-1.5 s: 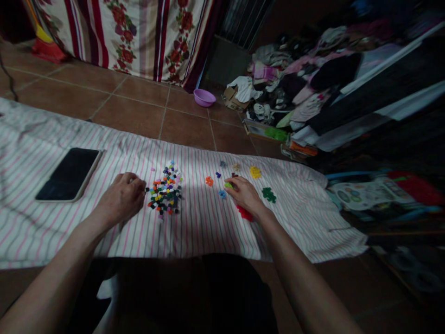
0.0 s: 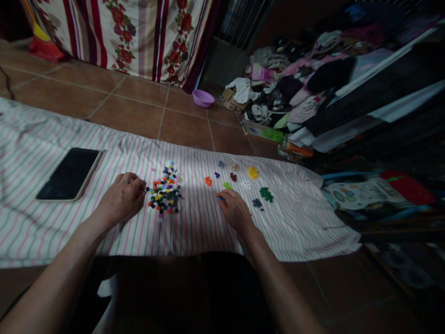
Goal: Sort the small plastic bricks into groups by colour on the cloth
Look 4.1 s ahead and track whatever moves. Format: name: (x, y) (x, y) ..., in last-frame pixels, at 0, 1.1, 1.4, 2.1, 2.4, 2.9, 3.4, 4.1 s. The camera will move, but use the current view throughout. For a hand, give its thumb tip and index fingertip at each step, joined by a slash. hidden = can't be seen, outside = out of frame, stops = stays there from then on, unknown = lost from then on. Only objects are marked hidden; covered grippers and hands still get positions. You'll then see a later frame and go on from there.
small white brick: hidden hidden hidden (176, 170) (176, 170) (181, 170) (201, 172) (248, 183)
right hand: (220, 199)/(214, 198) (212, 193)/(207, 189) (193, 189)/(185, 187) (181, 172)/(175, 173) (181, 173)/(176, 173) (184, 174)/(179, 174) (203, 173)/(200, 174) (251, 183)/(250, 182)

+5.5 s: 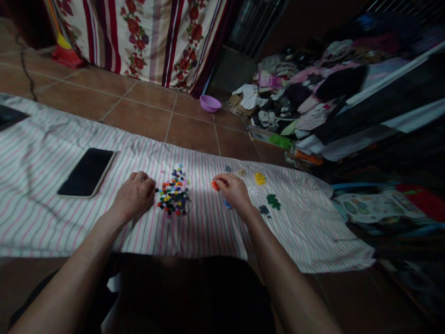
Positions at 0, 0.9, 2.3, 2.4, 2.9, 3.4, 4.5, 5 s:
small lime green brick: (188, 181) (188, 180) (240, 188) (240, 188) (238, 189) hidden hidden hidden
right hand: (219, 181)/(214, 180) (190, 182)/(187, 183) (245, 191)/(239, 188) (245, 192)/(239, 188) (241, 191)/(235, 187) (244, 193)/(236, 187) (204, 181)/(198, 182) (182, 170)/(181, 170)

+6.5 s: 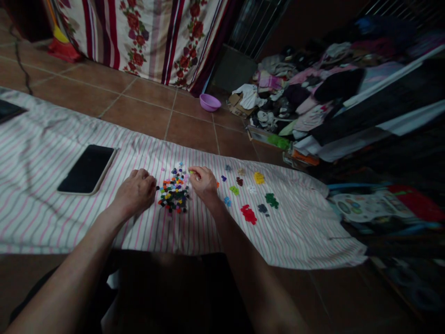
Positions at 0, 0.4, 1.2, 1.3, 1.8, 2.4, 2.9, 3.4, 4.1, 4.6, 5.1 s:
small lime green brick: (191, 172) (222, 180) (238, 190) (237, 189) (238, 189) hidden hidden hidden hidden hidden hidden
right hand: (194, 175)/(188, 171) (225, 182)/(219, 178) (240, 190)/(238, 190) (239, 191)/(238, 191) (239, 190)/(237, 190) (205, 191)/(201, 191) (186, 204)/(181, 205) (183, 196)/(179, 195) (190, 191)/(184, 189) (192, 190)/(184, 188) (187, 190)/(180, 188)

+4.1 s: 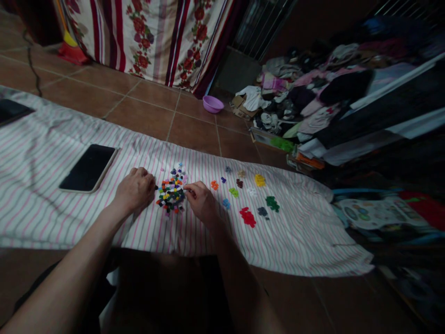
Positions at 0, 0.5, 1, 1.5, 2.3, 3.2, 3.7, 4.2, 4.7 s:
small dark green brick: hidden hidden hidden (182, 186) (186, 186) (195, 190) (239, 190) (275, 206) (276, 204)
right hand: (189, 192)/(183, 190) (191, 190)/(183, 188) (186, 191)/(179, 189) (185, 191)/(179, 190) (190, 187)/(185, 188) (197, 193)/(194, 191) (239, 193)/(237, 192) (277, 206)/(275, 208) (278, 206)/(274, 204)

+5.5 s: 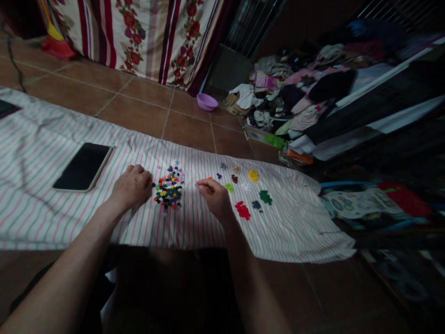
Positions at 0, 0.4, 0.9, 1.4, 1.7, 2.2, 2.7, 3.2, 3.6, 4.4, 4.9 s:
small dark green brick: hidden hidden hidden hidden hidden hidden (176, 188) (181, 188) (198, 187) (252, 188) (270, 203)
right hand: (201, 186)/(196, 185) (185, 195)/(177, 195) (181, 195)/(175, 192) (180, 193)/(174, 189) (180, 195)/(175, 194) (177, 192)/(173, 189) (176, 191)/(172, 188) (183, 192)/(179, 188) (200, 191)/(196, 188) (252, 191)/(249, 188) (271, 208)/(270, 205)

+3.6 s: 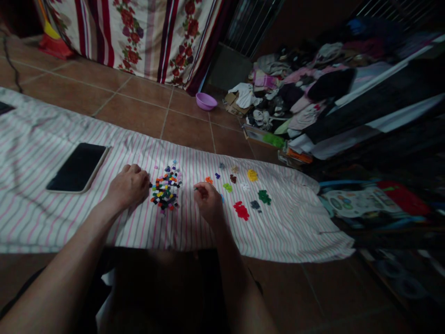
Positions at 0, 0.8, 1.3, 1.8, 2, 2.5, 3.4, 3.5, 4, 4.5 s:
small dark green brick: (195, 187) (251, 188) (269, 203) (270, 200) (270, 201) hidden hidden hidden hidden hidden
right hand: (197, 191)/(194, 189) (250, 191)/(248, 188) (270, 208)/(269, 205) (270, 205)/(269, 202) (270, 205)/(270, 202) (247, 191)/(245, 188) (172, 195)/(166, 192) (170, 195)/(165, 193) (170, 196)/(168, 195) (173, 193)/(171, 193)

